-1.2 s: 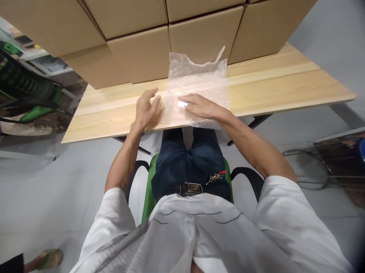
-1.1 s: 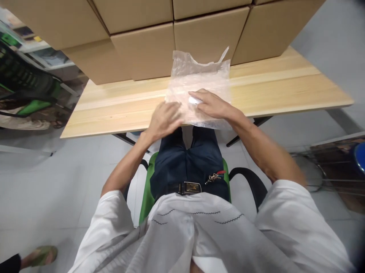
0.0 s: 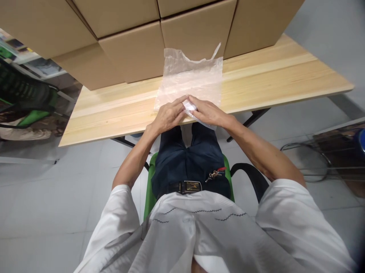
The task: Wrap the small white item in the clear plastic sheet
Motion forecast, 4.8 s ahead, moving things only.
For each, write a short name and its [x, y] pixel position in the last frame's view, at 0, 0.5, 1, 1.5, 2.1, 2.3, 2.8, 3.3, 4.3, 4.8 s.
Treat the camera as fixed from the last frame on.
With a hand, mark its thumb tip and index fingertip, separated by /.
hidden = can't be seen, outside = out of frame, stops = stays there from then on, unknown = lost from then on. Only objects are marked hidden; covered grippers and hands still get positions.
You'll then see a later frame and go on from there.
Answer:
left hand: [188, 113]/[186, 114] [186, 111]/[189, 111] [188, 102]/[184, 106] [185, 106]/[184, 107] [191, 112]/[193, 108] [192, 112]/[196, 109] [193, 110]/[193, 107] [191, 102]/[192, 105] [184, 107]/[186, 103] [184, 110]/[186, 108]
right hand: [187, 113]/[181, 99] [191, 126]/[185, 105] [195, 104]/[196, 108] [197, 110]/[188, 107] [194, 113]/[189, 105] [193, 112]/[190, 106] [192, 104]/[193, 108] [197, 100]/[194, 101] [188, 111]/[186, 104] [193, 112]/[189, 105]

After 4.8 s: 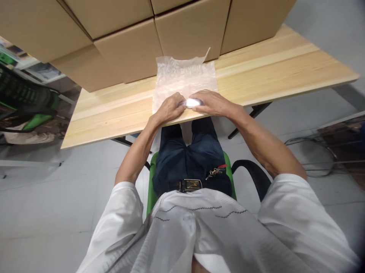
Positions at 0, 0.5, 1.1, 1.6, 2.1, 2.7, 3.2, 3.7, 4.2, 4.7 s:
small white item: [193, 102] [192, 103] [195, 101] [192, 99] [191, 100] [190, 102] [195, 103] [193, 100] [186, 104] [186, 98]
left hand: [182, 108]/[185, 106] [181, 108]/[180, 100] [190, 106]/[190, 102] [185, 99]/[185, 98] [175, 98]/[172, 96] [168, 97]/[164, 98] [190, 108]/[193, 102] [189, 105]/[191, 102] [182, 106]/[180, 104] [174, 97]/[170, 98]
right hand: [191, 109]/[188, 103] [191, 109]/[189, 103] [193, 104]/[192, 102] [196, 95]/[195, 97] [198, 97]/[194, 96] [200, 100]/[197, 101] [200, 100]/[196, 101] [199, 103]/[189, 95] [191, 108]/[189, 106] [193, 96]/[189, 96]

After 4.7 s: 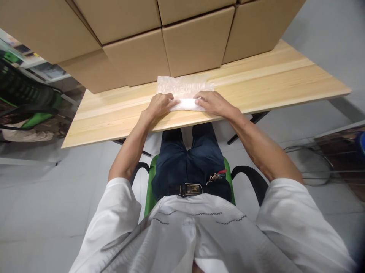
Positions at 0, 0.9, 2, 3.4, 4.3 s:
clear plastic sheet: [185, 94] [181, 95] [185, 98] [189, 94] [192, 89]
small white item: [188, 103] [192, 102] [193, 98] stops
left hand: [176, 102]/[172, 102] [186, 109]/[189, 103] [190, 90]/[181, 97] [189, 87]/[184, 93] [193, 104]/[192, 91]
right hand: [196, 102]/[191, 101] [196, 103]/[193, 102] [196, 95]/[198, 97] [195, 94]/[198, 97] [196, 98]/[195, 99]

